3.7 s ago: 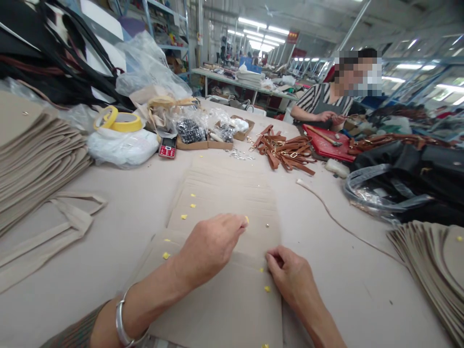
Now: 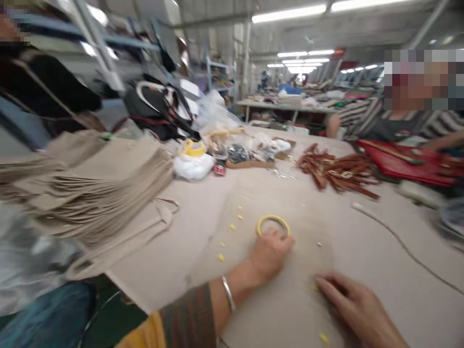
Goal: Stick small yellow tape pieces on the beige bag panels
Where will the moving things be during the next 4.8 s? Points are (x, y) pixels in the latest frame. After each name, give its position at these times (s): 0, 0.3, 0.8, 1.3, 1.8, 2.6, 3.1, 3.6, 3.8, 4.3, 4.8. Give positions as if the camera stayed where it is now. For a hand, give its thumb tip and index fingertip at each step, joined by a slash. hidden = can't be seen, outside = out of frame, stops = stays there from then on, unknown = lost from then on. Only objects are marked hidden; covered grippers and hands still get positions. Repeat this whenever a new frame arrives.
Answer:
thin yellow tape roll: hidden (289, 246) (291, 255) (291, 254) (286, 254) (286, 253) (286, 252) (286, 251) (295, 259) (295, 256) (296, 236)
small yellow tape piece: hidden hidden hidden (336, 273) (327, 281) (329, 286) (326, 292) (323, 298) stops
right hand: (318, 273)/(319, 273) (333, 274)/(326, 265) (322, 276)/(312, 276) (335, 271)/(333, 278) (329, 283)/(329, 292) (337, 295)/(335, 297) unknown

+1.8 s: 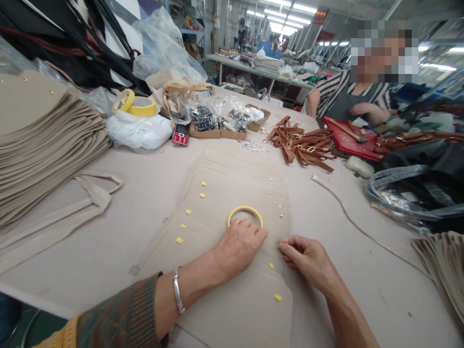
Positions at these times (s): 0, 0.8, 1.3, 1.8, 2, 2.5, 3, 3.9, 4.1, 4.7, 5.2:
thin yellow tape roll: (245, 223) (246, 223) (245, 222) (245, 222) (253, 229) (253, 226) (257, 206) (246, 199) (246, 198) (250, 199) (257, 225)
small yellow tape piece: (279, 243) (280, 248) (277, 253) (274, 258) (274, 258) (274, 258) (274, 258) (274, 258) (274, 258) hidden hidden
small yellow tape piece: hidden hidden hidden hidden hidden hidden (286, 225) (277, 225) (277, 228) (275, 240) (273, 254)
right hand: (280, 243)/(279, 249) (286, 252)/(283, 253) unknown

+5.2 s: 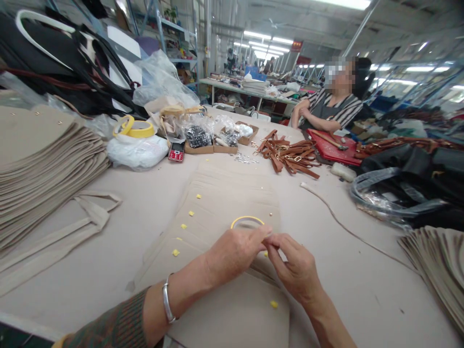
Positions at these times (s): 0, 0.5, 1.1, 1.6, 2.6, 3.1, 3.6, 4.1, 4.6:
thin yellow tape roll: (248, 231) (246, 229) (240, 226) (240, 225) (246, 231) (246, 230) (245, 221) stops
small yellow tape piece: hidden hidden (268, 238) (269, 241) (264, 251) stops
left hand: (266, 248)/(270, 234) (260, 240)/(260, 247) (254, 240)/(254, 242) (252, 240)/(254, 241) (261, 243)/(269, 224) (260, 238)/(260, 242) (259, 238)/(257, 241) (257, 239)/(257, 241) (253, 233)/(255, 235)
right hand: (271, 246)/(262, 246) (269, 238)/(268, 243) (268, 238)/(268, 244) (273, 240)/(275, 243) (272, 243)/(265, 236) (271, 240)/(265, 243) (272, 223)/(272, 228) (267, 221)/(270, 221) (268, 222)/(267, 227)

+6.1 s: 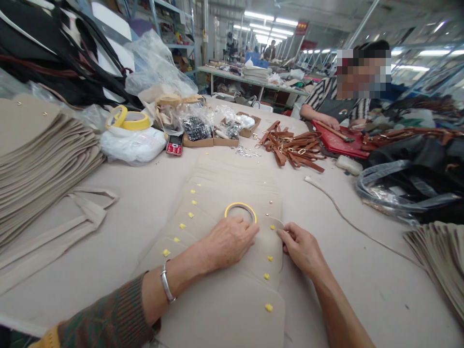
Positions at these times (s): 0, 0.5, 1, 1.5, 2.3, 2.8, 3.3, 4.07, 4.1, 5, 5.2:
thin yellow tape roll: (240, 217) (238, 223) (243, 224) (244, 227) (238, 224) (238, 225) (237, 224) (244, 227) (244, 227) (245, 219) (244, 218)
small yellow tape piece: hidden hidden hidden hidden (265, 230) (259, 237) (254, 244) (260, 256) stops
left hand: (252, 243)/(251, 239) (251, 234)/(251, 236) (257, 240)/(266, 223) (258, 238)/(259, 241) (250, 240)/(252, 243) (250, 240)/(252, 242) (249, 239)/(251, 241) (258, 238)/(270, 225) (259, 239)/(270, 223) (259, 229)/(260, 235) (256, 231)/(257, 236)
right hand: (279, 230)/(279, 236) (279, 247)/(275, 238) (269, 241)/(263, 234) (270, 241)/(263, 244) (270, 231)/(270, 235) (264, 242)/(266, 251) (268, 245)/(269, 252) (267, 248)/(263, 254) (270, 245)/(265, 248) (267, 224)/(266, 232) (270, 220)/(270, 225)

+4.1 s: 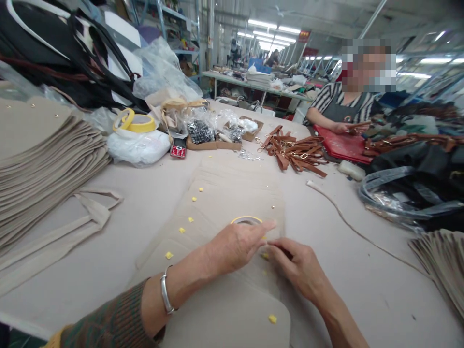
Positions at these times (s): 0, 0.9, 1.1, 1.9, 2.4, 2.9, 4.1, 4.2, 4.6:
thin yellow tape roll: (247, 230) (248, 222) (247, 221) (241, 220) (235, 201) (242, 204) (253, 229) (252, 229) (253, 222)
small yellow tape piece: hidden hidden (273, 224) (266, 224) (267, 236) (267, 249) stops
left hand: (262, 242)/(273, 227) (262, 232)/(262, 238) (258, 234)/(260, 239) (254, 236)/(256, 238) (248, 214)/(250, 216) (253, 214)/(257, 212) (269, 242)/(268, 242) (269, 239)/(266, 242) (267, 238)/(265, 242)
right hand: (272, 249)/(267, 251) (270, 227)/(269, 235) (272, 223)/(273, 228) (272, 226)/(274, 227) (268, 225)/(266, 228) (276, 240)/(272, 240) (280, 243)/(271, 245) (279, 243)/(271, 243) (278, 231)/(279, 238)

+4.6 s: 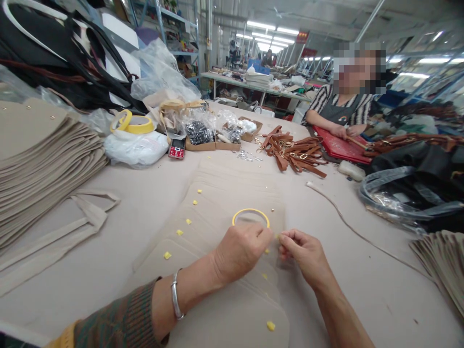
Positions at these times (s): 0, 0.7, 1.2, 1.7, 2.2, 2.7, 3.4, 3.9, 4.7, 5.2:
left hand: (265, 241)/(264, 245) (257, 237)/(256, 239) (253, 239)/(255, 242) (257, 235)/(261, 235) (263, 241)/(270, 228) (263, 236)/(261, 243) (258, 240)/(256, 243) (257, 239)/(258, 242) (260, 238)/(261, 239) unknown
right hand: (277, 233)/(278, 241) (273, 235)/(274, 232) (271, 234)/(270, 239) (275, 244)/(271, 249) (270, 240)/(264, 242) (271, 236)/(269, 241) (275, 227)/(276, 234) (271, 228)/(270, 231) (273, 229)/(271, 231) unknown

